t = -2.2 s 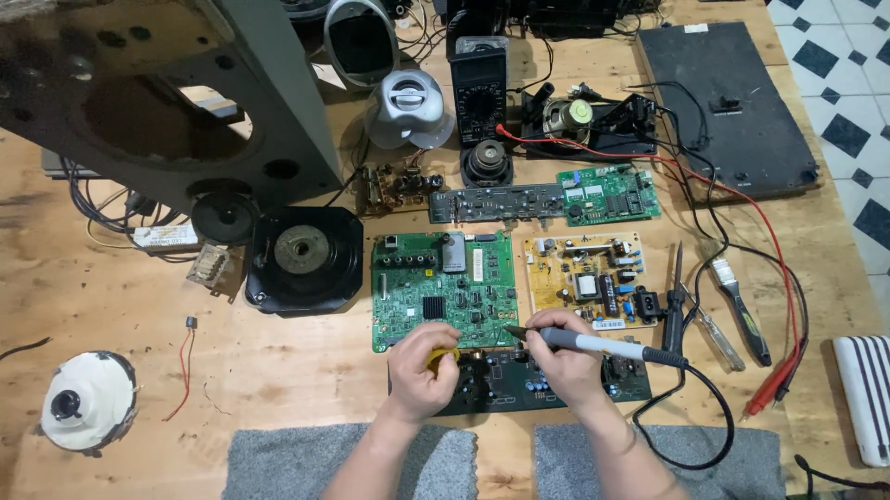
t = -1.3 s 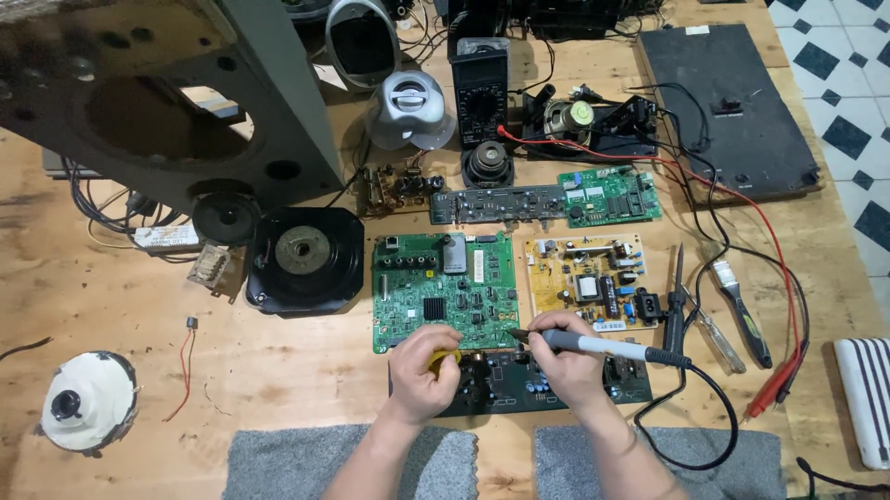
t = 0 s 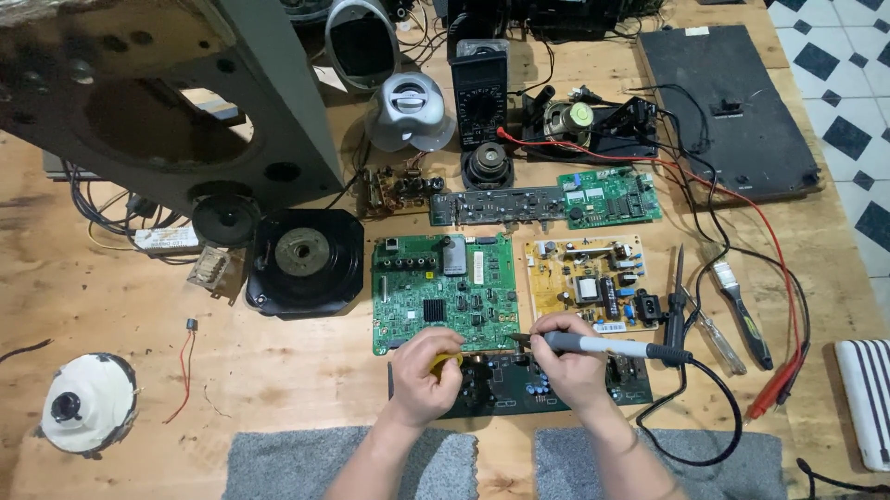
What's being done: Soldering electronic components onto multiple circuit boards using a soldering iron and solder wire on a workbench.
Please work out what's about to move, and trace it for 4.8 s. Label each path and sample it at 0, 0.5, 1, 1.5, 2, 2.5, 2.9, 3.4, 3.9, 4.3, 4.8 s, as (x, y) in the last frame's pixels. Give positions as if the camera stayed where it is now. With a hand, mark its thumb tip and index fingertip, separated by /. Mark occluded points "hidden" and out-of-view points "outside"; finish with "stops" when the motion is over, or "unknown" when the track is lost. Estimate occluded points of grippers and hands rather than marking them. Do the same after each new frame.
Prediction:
gray and white soldering iron: (594, 344) (599, 336) (599, 329) (595, 358) (562, 370) (618, 350) (597, 342) (597, 341) (670, 347) (601, 361) (507, 418)
yellow solder wire spool: (445, 362) (444, 361) (443, 363) (443, 362) (443, 362) (441, 360) (447, 362) (448, 362) (420, 353) (349, 428) (346, 450)
left hand: (449, 357)/(458, 355) (448, 358)/(459, 355) (447, 359)/(457, 357) (447, 359)/(455, 356) (446, 359)/(456, 357) (445, 356)/(455, 354) (452, 357)/(460, 354) (452, 358)/(462, 354) (425, 344)/(430, 340) (356, 417)/(353, 411) (352, 441)/(349, 440)
right hand: (534, 335)/(537, 332) (539, 332)/(541, 330) (538, 329)/(542, 323) (532, 345)/(536, 342) (514, 348)/(518, 349) (550, 332)/(556, 329) (539, 332)/(544, 328) (539, 332)/(543, 328) (598, 313)/(605, 317) (519, 351)/(529, 338) (437, 394)/(444, 385)

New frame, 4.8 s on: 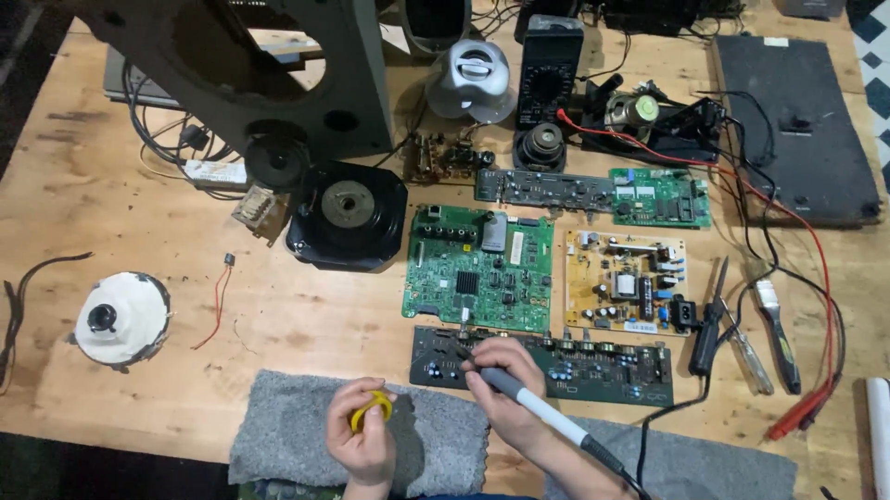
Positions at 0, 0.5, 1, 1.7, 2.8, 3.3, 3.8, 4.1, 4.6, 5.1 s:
gray and white soldering iron: (535, 406) (550, 379) (539, 379) (534, 379) (549, 384) (555, 382) (549, 383) (556, 384) stops
left hand: (376, 404)/(375, 401) (367, 408)/(364, 408) (372, 406)/(372, 401) (370, 403)/(369, 396) (382, 401)/(381, 396) (380, 397)/(381, 394) (381, 399)/(384, 396) (383, 400)/(385, 396) stops
right hand: (468, 372)/(477, 364) (481, 368)/(485, 360) (473, 368)/(482, 359) (469, 367)/(476, 355) (484, 368)/(493, 361) (489, 371)/(495, 364) (484, 370)/(489, 363) (492, 368)/(498, 360) stops

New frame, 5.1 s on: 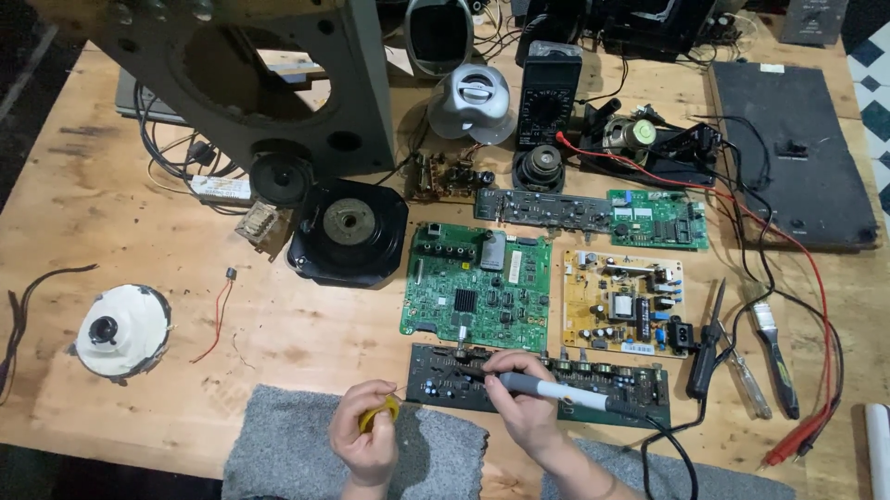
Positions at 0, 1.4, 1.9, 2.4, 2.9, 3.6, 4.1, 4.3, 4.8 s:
yellow solder wire spool: (378, 414) (388, 409) (389, 412) (390, 410) (391, 402) (390, 395) (388, 397) (392, 408) (384, 407)
left hand: (383, 410)/(386, 403) (393, 405)/(398, 401) (395, 409)/(400, 404) (395, 406)/(401, 400) (397, 396)/(395, 380) (394, 390)/(391, 369) (387, 390)/(392, 373) (393, 401)/(389, 391) (385, 397)/(391, 385)

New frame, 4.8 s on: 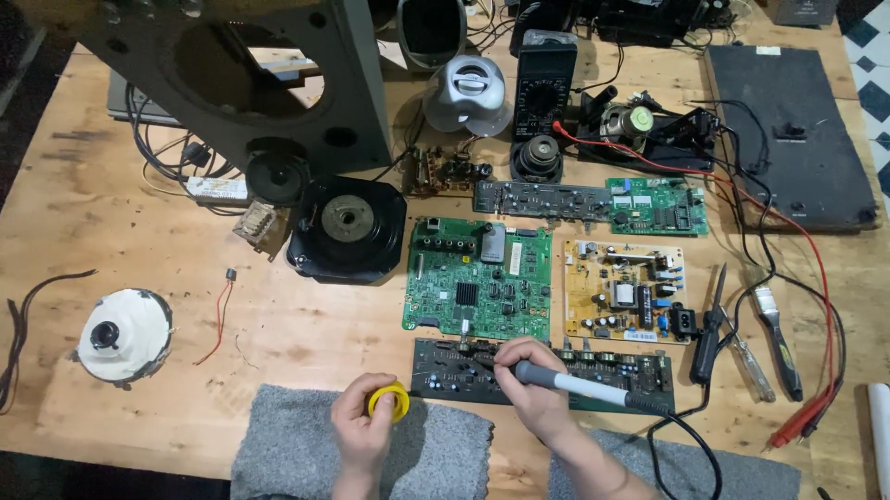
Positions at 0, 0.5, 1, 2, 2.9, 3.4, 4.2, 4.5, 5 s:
yellow solder wire spool: (388, 403) (380, 403) (388, 396) (391, 397) (397, 397) (398, 396) (398, 398) (404, 397) (408, 397)
left hand: (388, 393)/(394, 381) (378, 393)/(382, 382) (385, 385)/(389, 376) (389, 387)/(392, 375) (396, 387)/(399, 375) (397, 386)/(398, 374) (399, 389)/(399, 378) (404, 388)/(404, 377) (408, 390)/(410, 376)

